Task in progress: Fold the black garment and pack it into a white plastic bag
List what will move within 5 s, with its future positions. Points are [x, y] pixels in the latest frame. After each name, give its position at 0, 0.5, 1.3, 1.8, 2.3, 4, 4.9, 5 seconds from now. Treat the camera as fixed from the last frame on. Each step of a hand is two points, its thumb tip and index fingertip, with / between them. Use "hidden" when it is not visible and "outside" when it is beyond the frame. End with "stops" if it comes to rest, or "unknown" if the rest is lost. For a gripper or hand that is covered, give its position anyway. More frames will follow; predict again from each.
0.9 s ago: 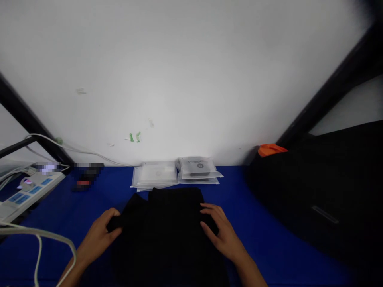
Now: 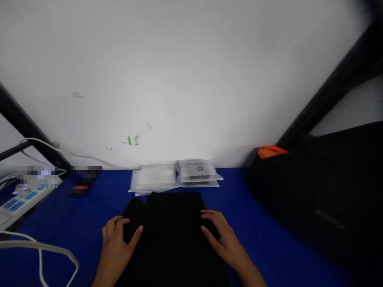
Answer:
black garment: [169, 223] [180, 221] [173, 219] [172, 214] [172, 214] hidden hidden hidden
white plastic bag: [154, 176] [154, 176] [154, 176] [155, 177] [154, 178] [169, 196] [171, 199] [171, 200]
left hand: [139, 226]/[129, 219] [155, 231]/[162, 219] [171, 225]/[174, 213] [153, 194]/[154, 193] [146, 188]/[147, 188] [165, 230]/[184, 201] [161, 228]/[188, 211] [163, 226]/[186, 209]
right hand: [204, 226]/[201, 218] [204, 226]/[201, 218] [184, 230]/[173, 209] [183, 226]/[166, 209] [186, 224]/[167, 207] [171, 214]/[166, 205] [173, 219]/[166, 207] [174, 219]/[166, 207]

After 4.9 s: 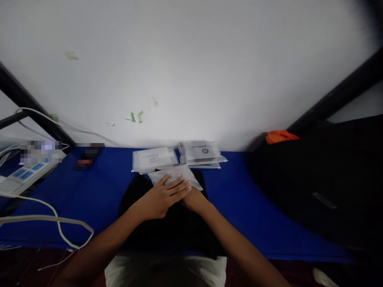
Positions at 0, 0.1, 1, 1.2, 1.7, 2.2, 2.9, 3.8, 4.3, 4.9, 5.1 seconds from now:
black garment: [171, 231] [171, 231] [171, 231] [171, 231] [171, 231] [171, 231] [171, 231] [171, 231] [170, 228] [174, 200] [174, 200]
white plastic bag: [175, 177] [176, 177] [182, 177] [178, 180] [178, 183] [187, 167] [199, 148] stops
left hand: [165, 201]/[192, 188] [167, 199]/[191, 186] [175, 193]/[181, 196] [170, 188]/[176, 192] [161, 185]/[164, 186] [159, 180]/[160, 178] [173, 192]/[175, 185] [130, 238]/[135, 240] [135, 202]/[136, 201] [157, 179]/[157, 169] [156, 178]/[158, 175]
right hand: [176, 194]/[169, 184] [176, 194]/[169, 184] [180, 195]/[178, 194] [184, 188]/[182, 187] [191, 184]/[192, 170] [204, 171]/[192, 157] [200, 171]/[195, 154] [211, 242]/[206, 241] [215, 210]/[213, 200] [196, 177]/[192, 170] [197, 177]/[191, 169]

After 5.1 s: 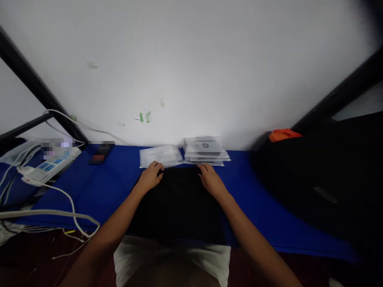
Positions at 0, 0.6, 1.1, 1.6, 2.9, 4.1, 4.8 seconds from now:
black garment: [178, 189] [176, 198] [171, 195] [170, 194] [171, 195] [172, 194] [180, 194]
left hand: [162, 173]/[164, 170] [147, 210]/[159, 206] [139, 184]/[142, 180] [133, 191]/[140, 190] [140, 201]/[136, 193] [140, 189]/[134, 182] [156, 193]/[159, 187]
right hand: [201, 174]/[195, 166] [207, 211]/[203, 209] [208, 207]/[196, 194] [205, 204]/[196, 194] [205, 203]/[197, 194] [202, 200]/[202, 190] [202, 199]/[201, 192]

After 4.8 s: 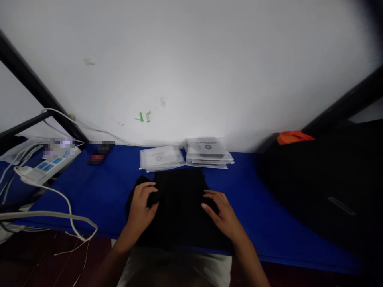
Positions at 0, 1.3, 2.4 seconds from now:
black garment: [180, 200] [178, 184] [181, 186]
white plastic bag: [161, 157] [161, 157] [168, 160]
left hand: [155, 197]/[158, 191] [159, 170]/[157, 167] [159, 168]/[166, 155]
right hand: [203, 204]/[202, 196] [191, 188]/[180, 183] [193, 188]/[178, 175]

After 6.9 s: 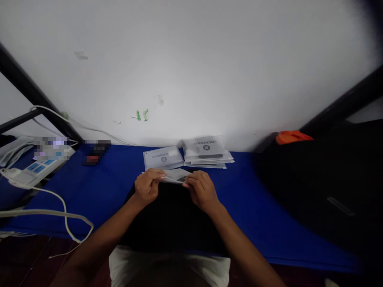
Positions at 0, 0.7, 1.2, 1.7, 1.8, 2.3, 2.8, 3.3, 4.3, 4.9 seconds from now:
black garment: [172, 215] [172, 215] [172, 215] [172, 215] [172, 215] [172, 215] [172, 215] [172, 216] [178, 207] [178, 197]
white plastic bag: [174, 176] [171, 174] [176, 184] [200, 166] [201, 158] [205, 146] [206, 147] [211, 144] stops
left hand: [160, 175]/[164, 178] [148, 167]/[150, 169] [171, 190]/[175, 191] [169, 175]/[164, 158] [178, 184]/[179, 172] [180, 203]/[183, 183] [180, 201]/[183, 182] [155, 247]/[162, 212] [154, 185]/[156, 174] [156, 180]/[159, 180]
right hand: [184, 182]/[184, 183] [198, 172]/[197, 172] [186, 191]/[176, 182] [209, 176]/[206, 163] [211, 166]/[207, 150] [201, 156]/[206, 141] [198, 155]/[206, 142] [196, 245]/[193, 208] [204, 186]/[202, 177] [207, 179]/[203, 178]

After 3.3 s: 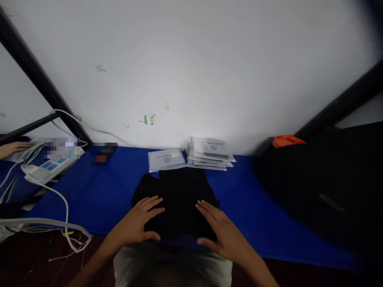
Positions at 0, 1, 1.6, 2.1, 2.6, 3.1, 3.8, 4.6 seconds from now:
black garment: [178, 205] [182, 200] [183, 188] [176, 195] [173, 196] [172, 195] [178, 199] [181, 205]
left hand: [159, 241]/[166, 209] [158, 184]/[160, 174] [160, 179]/[163, 178] [146, 183]/[143, 172] [137, 193]/[142, 197] [135, 190]/[131, 189] [159, 194]/[151, 187] [126, 157]/[115, 150]
right hand: [198, 240]/[195, 206] [206, 186]/[203, 178] [208, 179]/[204, 178] [207, 201]/[205, 200] [205, 199]/[202, 192] [202, 200]/[201, 189] [199, 200]/[192, 195] [187, 232]/[181, 203]

